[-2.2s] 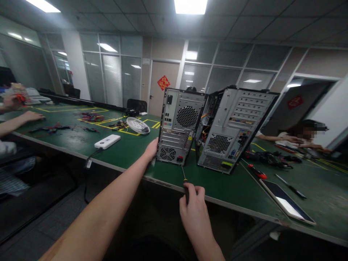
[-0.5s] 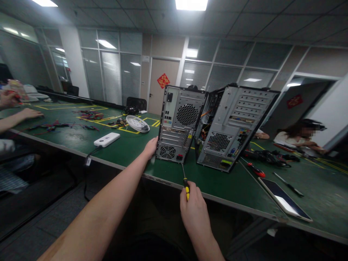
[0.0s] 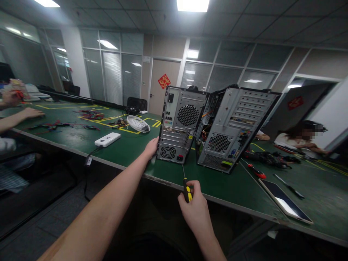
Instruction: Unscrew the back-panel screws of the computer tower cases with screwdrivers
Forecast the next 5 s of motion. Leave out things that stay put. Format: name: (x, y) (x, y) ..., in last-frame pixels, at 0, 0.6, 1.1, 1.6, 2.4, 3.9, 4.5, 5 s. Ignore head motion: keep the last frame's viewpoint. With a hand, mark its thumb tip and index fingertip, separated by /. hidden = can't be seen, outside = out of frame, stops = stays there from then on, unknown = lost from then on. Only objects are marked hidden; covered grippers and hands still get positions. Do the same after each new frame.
right hand: (183, 192)/(186, 186) (187, 189)/(185, 183) (186, 187)/(183, 189) (185, 191)/(182, 186) (186, 193)/(183, 187) (183, 194)/(180, 186) (183, 189)/(179, 190) (178, 202)/(176, 185)

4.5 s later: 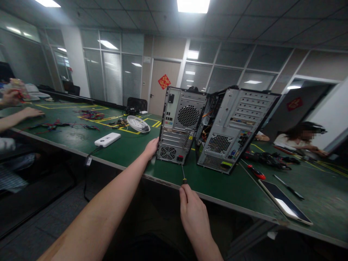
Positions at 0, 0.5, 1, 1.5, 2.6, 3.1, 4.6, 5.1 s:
right hand: (183, 190)/(179, 191) (178, 203)/(176, 186) (180, 203)/(176, 192) (182, 205)/(175, 199) (182, 204)/(177, 197) (185, 206)/(176, 201) (185, 206)/(176, 199) (185, 205)/(177, 198)

